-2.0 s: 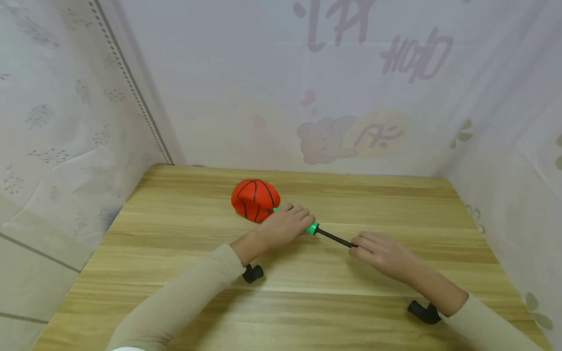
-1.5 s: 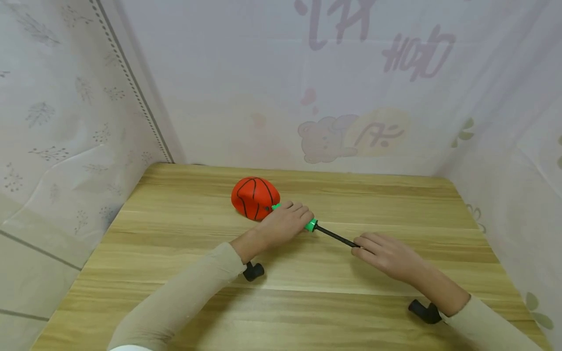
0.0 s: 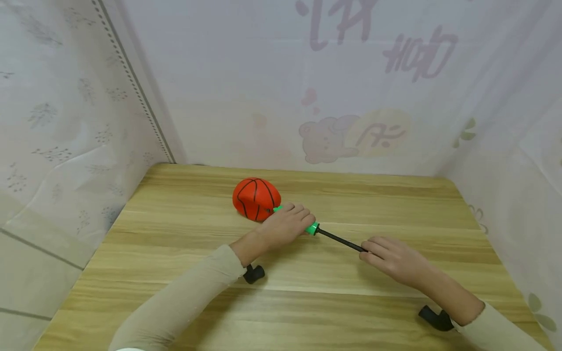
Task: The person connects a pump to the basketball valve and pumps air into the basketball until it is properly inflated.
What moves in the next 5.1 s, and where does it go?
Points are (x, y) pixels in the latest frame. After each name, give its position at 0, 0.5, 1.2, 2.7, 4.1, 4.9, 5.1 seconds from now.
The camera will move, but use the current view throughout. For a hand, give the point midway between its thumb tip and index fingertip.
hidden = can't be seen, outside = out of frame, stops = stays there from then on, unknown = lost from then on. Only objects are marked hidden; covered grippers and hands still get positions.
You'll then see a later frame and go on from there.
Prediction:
right hand: (358, 257) (338, 248) (326, 244) (318, 242) (330, 246) (349, 253) (358, 256)

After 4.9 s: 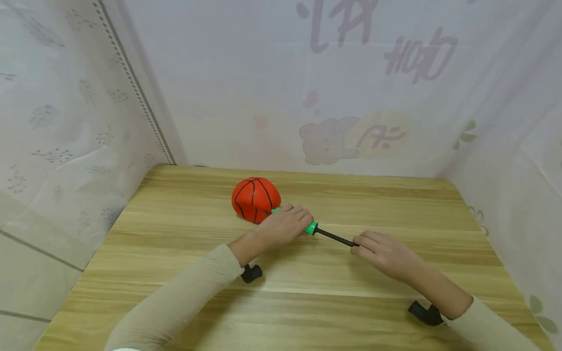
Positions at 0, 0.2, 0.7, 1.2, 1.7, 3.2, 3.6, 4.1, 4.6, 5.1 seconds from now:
right hand: (349, 254) (358, 257) (341, 250) (321, 240) (343, 254) (333, 249) (353, 256) (343, 251) (320, 240) (339, 250)

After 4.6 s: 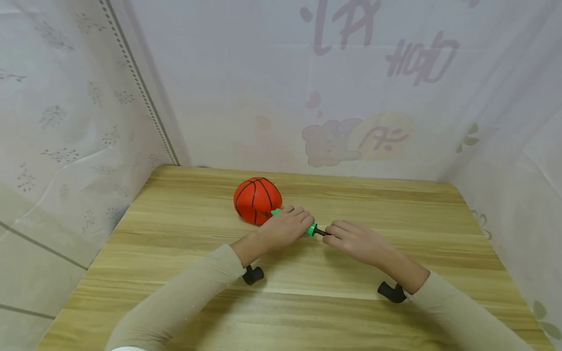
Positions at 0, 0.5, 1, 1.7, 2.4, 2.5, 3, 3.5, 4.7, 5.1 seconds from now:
right hand: (322, 240) (340, 251) (354, 255) (323, 241) (352, 256) (354, 258) (333, 247) (323, 244) stops

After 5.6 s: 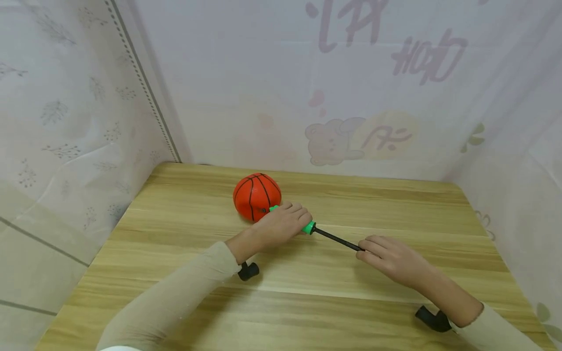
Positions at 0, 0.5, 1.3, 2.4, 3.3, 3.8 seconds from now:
right hand: (356, 257) (332, 245) (348, 253) (323, 242) (341, 254) (319, 242)

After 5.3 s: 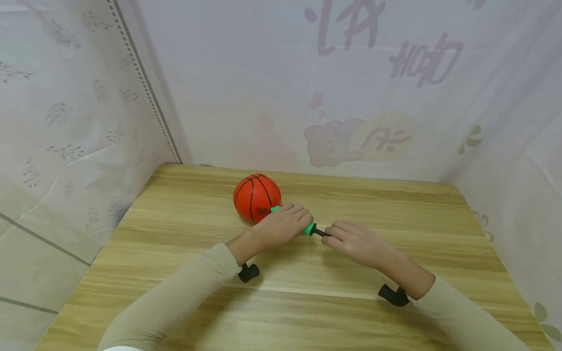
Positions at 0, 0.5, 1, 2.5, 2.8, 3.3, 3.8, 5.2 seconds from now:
right hand: (321, 243) (352, 259) (335, 250) (334, 243) (321, 238) (343, 253) (345, 251) (352, 253)

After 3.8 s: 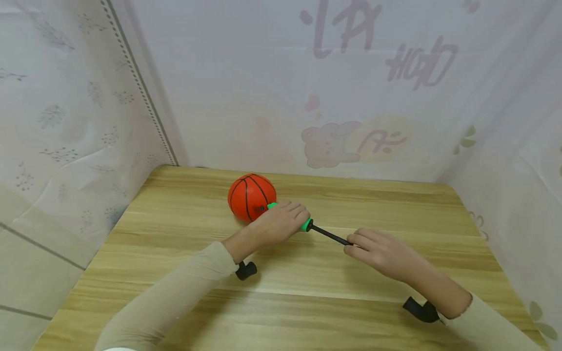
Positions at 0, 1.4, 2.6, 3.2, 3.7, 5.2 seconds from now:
right hand: (342, 253) (349, 255) (344, 251) (336, 244) (325, 240) (328, 241)

